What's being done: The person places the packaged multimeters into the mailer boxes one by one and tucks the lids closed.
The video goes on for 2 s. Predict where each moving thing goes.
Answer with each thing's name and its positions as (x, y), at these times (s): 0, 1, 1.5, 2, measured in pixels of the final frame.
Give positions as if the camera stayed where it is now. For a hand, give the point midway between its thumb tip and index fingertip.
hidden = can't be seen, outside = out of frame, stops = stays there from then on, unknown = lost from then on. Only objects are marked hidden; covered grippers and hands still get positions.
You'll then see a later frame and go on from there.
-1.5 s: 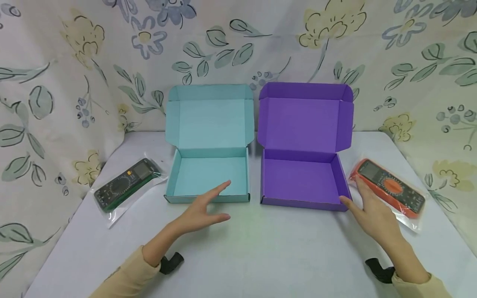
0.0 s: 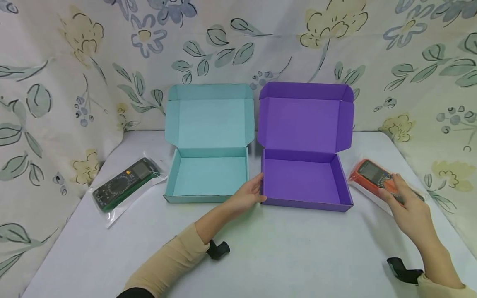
right hand: (391, 181) (439, 199) unknown

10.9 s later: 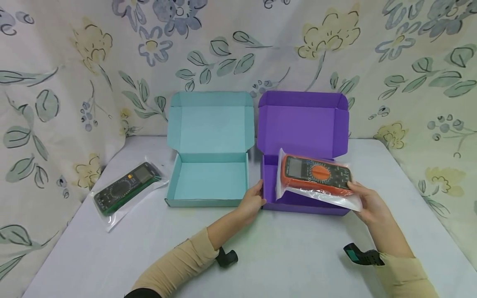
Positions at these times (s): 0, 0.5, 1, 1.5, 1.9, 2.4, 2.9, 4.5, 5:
orange multimeter in plastic bag: hidden hidden (307, 177) (304, 178) (303, 178) (301, 180) (300, 182) (303, 187) (303, 187)

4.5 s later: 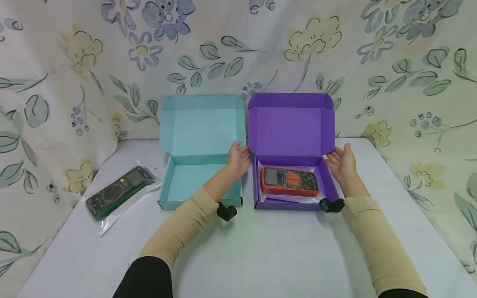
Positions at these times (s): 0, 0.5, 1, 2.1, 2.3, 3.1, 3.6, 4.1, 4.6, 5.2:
purple mailer box: (291, 158) (292, 158) (292, 158) (297, 161) (298, 159) (300, 165) (298, 178) stops
left hand: (244, 144) (248, 143) (248, 133) (249, 140) (248, 134) (251, 138) (254, 151) (252, 159) (253, 165) (255, 164)

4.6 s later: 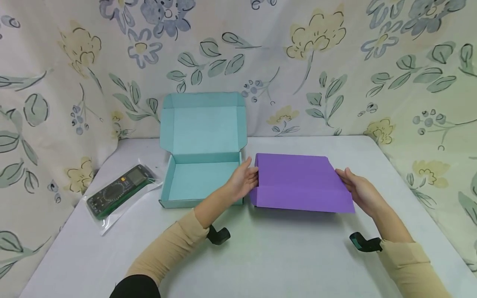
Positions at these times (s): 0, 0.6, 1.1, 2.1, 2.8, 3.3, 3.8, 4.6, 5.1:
left hand: (254, 163) (257, 163) (260, 177) (259, 182) (262, 193) (258, 195) (258, 194) (256, 189) (256, 189)
right hand: (342, 169) (339, 168) (342, 188) (342, 197) (342, 198) (342, 198) (341, 195) (337, 191) (336, 190)

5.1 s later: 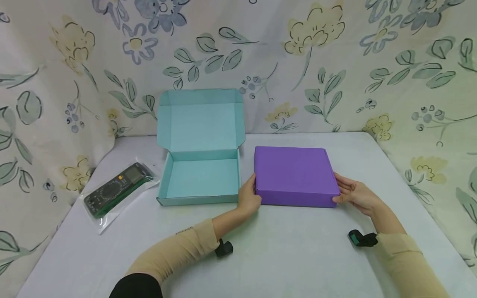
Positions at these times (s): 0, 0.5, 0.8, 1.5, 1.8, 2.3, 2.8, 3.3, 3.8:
left hand: (254, 187) (256, 187) (256, 187) (252, 174) (241, 170) unknown
right hand: (335, 187) (333, 185) (332, 183) (339, 170) (339, 165) (313, 163) (284, 164) (259, 169) (246, 174)

